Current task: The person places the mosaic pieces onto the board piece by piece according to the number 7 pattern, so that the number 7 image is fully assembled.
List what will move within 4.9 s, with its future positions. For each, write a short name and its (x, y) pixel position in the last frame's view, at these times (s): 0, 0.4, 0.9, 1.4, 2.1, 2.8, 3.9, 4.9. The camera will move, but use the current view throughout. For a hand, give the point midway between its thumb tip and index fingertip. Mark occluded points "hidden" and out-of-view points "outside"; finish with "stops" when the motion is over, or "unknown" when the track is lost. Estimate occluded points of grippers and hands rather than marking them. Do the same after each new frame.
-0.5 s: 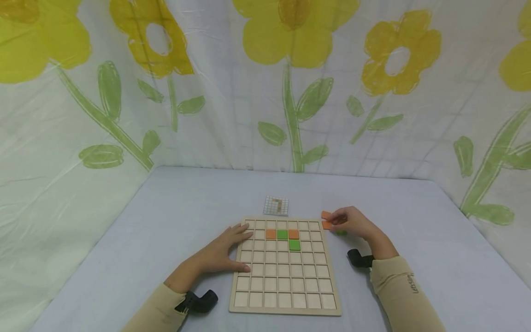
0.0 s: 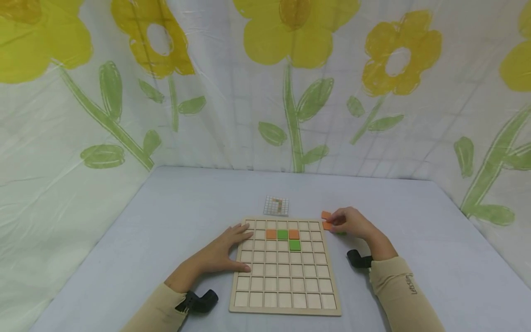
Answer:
orange square mosaic tile: (328, 226) (330, 226) (315, 232) (304, 243) (296, 254) stops
right hand: (325, 227) (326, 227) (313, 233) (302, 244) (294, 257) (293, 260) (319, 231) (338, 231)

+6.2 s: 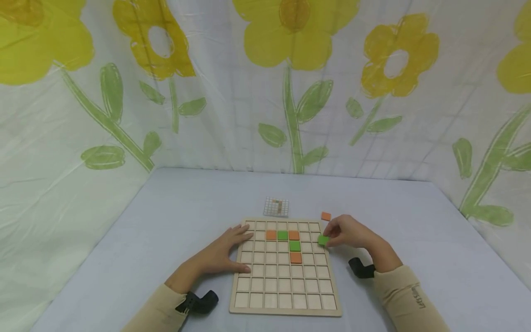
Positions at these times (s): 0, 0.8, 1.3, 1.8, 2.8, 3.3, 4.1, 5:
green square mosaic tile: (323, 241) (302, 262) (297, 268) stops
right hand: (322, 242) (300, 264) (295, 272) (294, 272) (317, 220) (323, 217) (318, 226) unknown

